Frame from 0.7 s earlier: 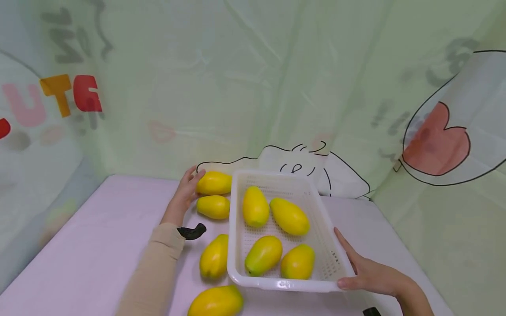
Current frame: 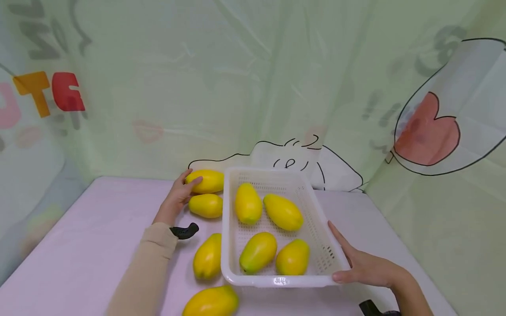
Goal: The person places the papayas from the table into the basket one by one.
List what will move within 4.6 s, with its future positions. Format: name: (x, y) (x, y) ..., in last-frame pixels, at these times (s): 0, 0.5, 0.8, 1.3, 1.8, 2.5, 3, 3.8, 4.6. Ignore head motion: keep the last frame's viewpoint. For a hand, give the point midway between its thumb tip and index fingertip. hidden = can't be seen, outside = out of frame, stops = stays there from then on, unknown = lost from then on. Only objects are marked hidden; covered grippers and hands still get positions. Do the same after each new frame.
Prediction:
large yellow papaya: (206, 182) (206, 181) (205, 181) (200, 174) (196, 169) (197, 163) (197, 155) (200, 140) (222, 139)
left hand: (208, 172) (210, 174) (207, 173) (201, 167) (197, 163) (195, 157) (194, 150) (195, 137) (213, 133)

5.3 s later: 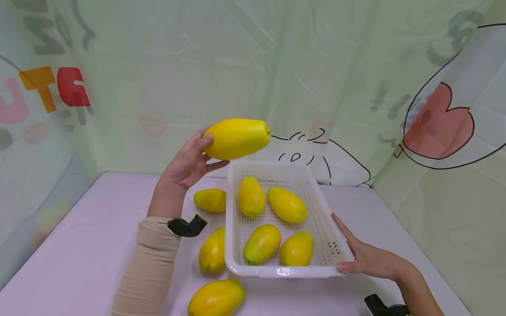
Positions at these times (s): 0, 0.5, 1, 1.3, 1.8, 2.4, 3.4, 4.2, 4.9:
large yellow papaya: (236, 139) (247, 146) (254, 153) (257, 158) (263, 171) (269, 188) (270, 202) (268, 212) (265, 223)
left hand: (230, 130) (240, 136) (249, 142) (252, 147) (261, 159) (274, 177) (282, 193) (280, 211) (269, 222)

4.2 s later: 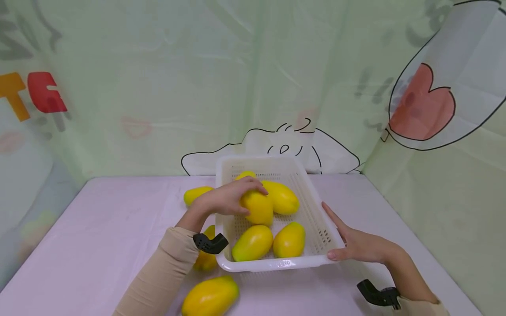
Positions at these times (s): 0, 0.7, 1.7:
large yellow papaya: (257, 206) (255, 218) (261, 216)
left hand: (269, 204) (260, 216) (266, 203)

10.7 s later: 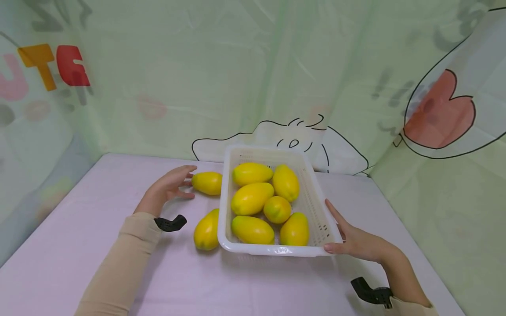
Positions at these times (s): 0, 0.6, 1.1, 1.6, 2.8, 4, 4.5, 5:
small yellow papaya: (208, 183) (210, 184) (209, 182) (198, 173) (206, 163) (239, 205) (242, 222) (245, 228)
left hand: (207, 167) (218, 176) (220, 178) (210, 168) (210, 157) (247, 197) (253, 217) (262, 226)

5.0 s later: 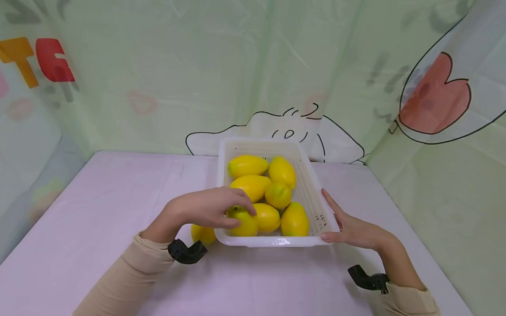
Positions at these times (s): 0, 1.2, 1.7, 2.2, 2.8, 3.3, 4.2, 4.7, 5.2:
small yellow papaya: (241, 222) (257, 225) (260, 225) (261, 224) (257, 225) stops
left hand: (258, 219) (266, 229) (266, 222) (269, 219) (236, 176) (226, 195) (234, 203) (234, 208) (231, 209)

